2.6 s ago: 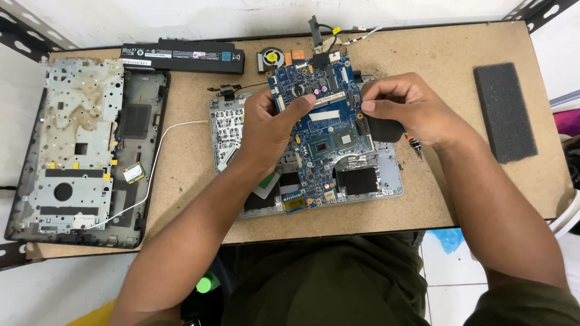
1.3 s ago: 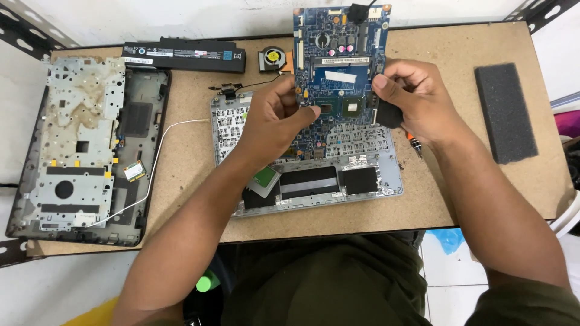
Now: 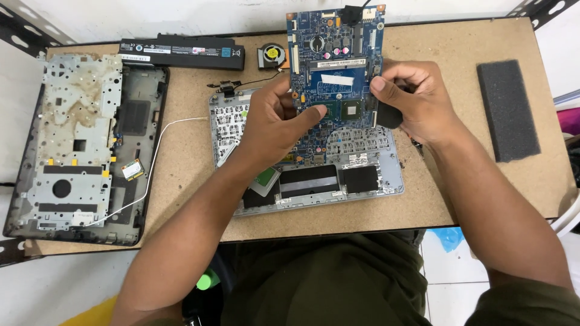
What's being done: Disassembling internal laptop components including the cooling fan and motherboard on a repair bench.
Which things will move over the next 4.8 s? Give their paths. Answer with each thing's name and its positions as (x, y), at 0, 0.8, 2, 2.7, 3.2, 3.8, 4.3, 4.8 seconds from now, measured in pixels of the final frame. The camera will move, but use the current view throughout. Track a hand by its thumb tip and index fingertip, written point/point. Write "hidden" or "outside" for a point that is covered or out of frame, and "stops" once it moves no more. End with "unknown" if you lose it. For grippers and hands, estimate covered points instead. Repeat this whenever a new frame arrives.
small black foam piece: (389, 111) (386, 99) (387, 110) (386, 109) (383, 111) (383, 111) (381, 109) (377, 117)
left hand: (325, 107)/(322, 84) (321, 102)/(303, 109) (322, 104)/(316, 96) (322, 104)/(321, 83) (319, 103)/(309, 68) (320, 103)/(306, 65) (319, 101)/(316, 70) (319, 100)/(315, 68)
right hand: (373, 84)/(374, 94) (346, 114)/(359, 101) (358, 92)/(367, 103) (353, 96)/(371, 104) (350, 96)/(364, 106) (348, 96)/(361, 106) (340, 107)/(357, 99) (345, 100)/(357, 100)

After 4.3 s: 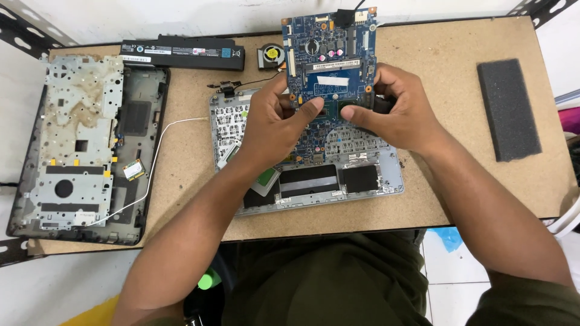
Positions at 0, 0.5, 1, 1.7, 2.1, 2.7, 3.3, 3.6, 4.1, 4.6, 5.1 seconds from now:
blue laptop motherboard: (331, 91) (330, 90) (331, 90) (331, 89) (347, 75) (364, 69) stops
small black foam piece: (381, 109) (377, 116) (376, 117) (375, 118) (389, 114) (402, 110) (402, 110) (402, 110) (399, 111) stops
left hand: (319, 100)/(316, 70) (319, 99)/(315, 68) (321, 108)/(311, 66) (324, 106)/(318, 73) (321, 114)/(320, 81) (326, 154)/(319, 83) (325, 153)/(321, 81) (324, 154)/(321, 81) (325, 151)/(321, 76) stops
right hand: (339, 106)/(357, 98) (345, 100)/(357, 100) (345, 99)/(357, 100) (348, 98)/(360, 101) (373, 77)/(392, 88) (391, 63)/(399, 69) (392, 63)/(400, 70) (392, 64)/(401, 70) (392, 65)/(401, 74) stops

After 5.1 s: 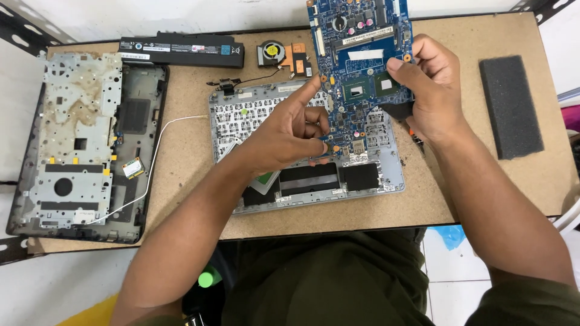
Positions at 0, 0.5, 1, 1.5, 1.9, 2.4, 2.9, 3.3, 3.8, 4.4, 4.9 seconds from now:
blue laptop motherboard: (363, 66) (363, 66) (360, 65) (339, 47) (319, 34) (258, 19) (254, 35) (252, 37) (250, 38) (254, 38) (260, 40)
small black foam piece: (397, 109) (397, 109) (395, 106) (400, 84) (395, 76) (366, 97) (346, 114) (349, 114) (350, 107) (361, 108) (360, 123)
left hand: (325, 147)/(319, 72) (326, 147)/(318, 73) (330, 141)/(317, 73) (316, 115)/(299, 64) (317, 112)/(299, 57) (305, 93)/(239, 51) (315, 100)/(271, 92) (319, 100)/(291, 97) (318, 97)/(286, 96) (312, 108)/(297, 86) (318, 111)/(303, 98)
right hand: (392, 62)/(403, 72) (389, 61)/(402, 73) (386, 60)/(399, 73) (411, 45)/(405, 55) (404, 80)/(407, 46) (367, 112)/(363, 68) (338, 121)/(346, 98) (347, 109)/(356, 101) (351, 101)/(361, 94) (348, 98)/(347, 90) (341, 115)/(343, 101)

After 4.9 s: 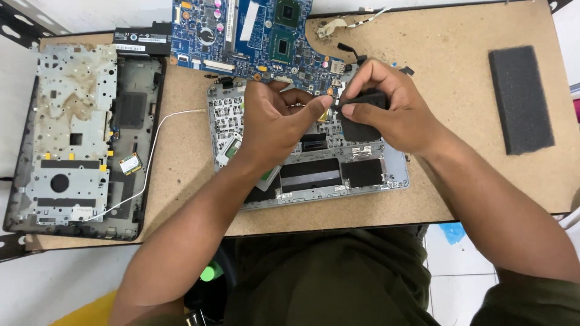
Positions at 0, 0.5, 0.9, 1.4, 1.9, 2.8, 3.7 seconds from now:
blue laptop motherboard: (259, 30) (266, 32) (268, 35) (266, 37) (269, 38) (262, 36) (271, 41)
small black foam piece: (363, 118) (359, 119) (358, 121) (357, 116) (356, 120) (346, 116) (358, 118)
left hand: (319, 105)/(304, 92) (334, 103)/(312, 117) (329, 106)/(314, 96) (326, 107)/(314, 92) (326, 110)/(320, 110) (323, 104)/(313, 102) (324, 108)/(317, 116)
right hand: (344, 109)/(347, 95) (339, 115)/(351, 101) (339, 117)/(348, 108) (336, 116)/(345, 107) (340, 116)/(346, 102) (332, 112)/(343, 103) (339, 117)/(358, 99)

